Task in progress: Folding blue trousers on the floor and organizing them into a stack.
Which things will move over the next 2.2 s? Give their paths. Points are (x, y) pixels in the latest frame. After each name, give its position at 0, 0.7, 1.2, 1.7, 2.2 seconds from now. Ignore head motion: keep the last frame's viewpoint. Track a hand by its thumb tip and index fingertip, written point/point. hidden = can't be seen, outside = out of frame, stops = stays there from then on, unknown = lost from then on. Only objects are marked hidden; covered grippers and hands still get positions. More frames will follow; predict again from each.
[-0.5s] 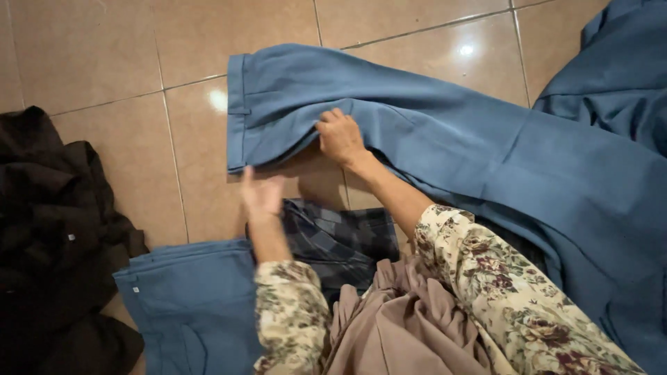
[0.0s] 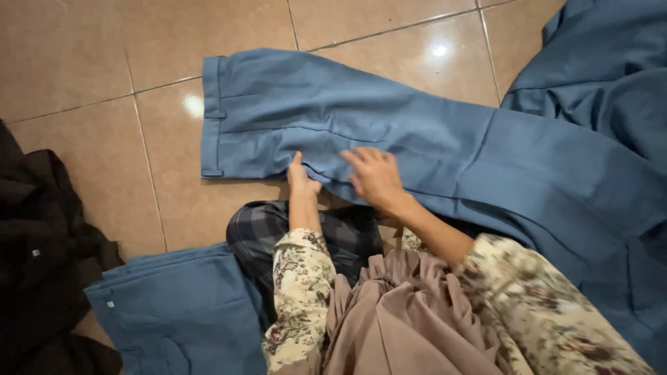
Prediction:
unfolded blue trousers: (422, 141) (335, 114) (306, 108) (306, 113) (301, 120)
left hand: (297, 141)/(301, 153) (204, 165)/(221, 159) (212, 173)/(192, 189) (282, 148)/(275, 134) (257, 166)/(226, 154)
right hand: (353, 178)/(343, 154) (336, 148)/(319, 132) (346, 129)/(333, 118) (431, 157)/(431, 133) (433, 144)/(424, 115)

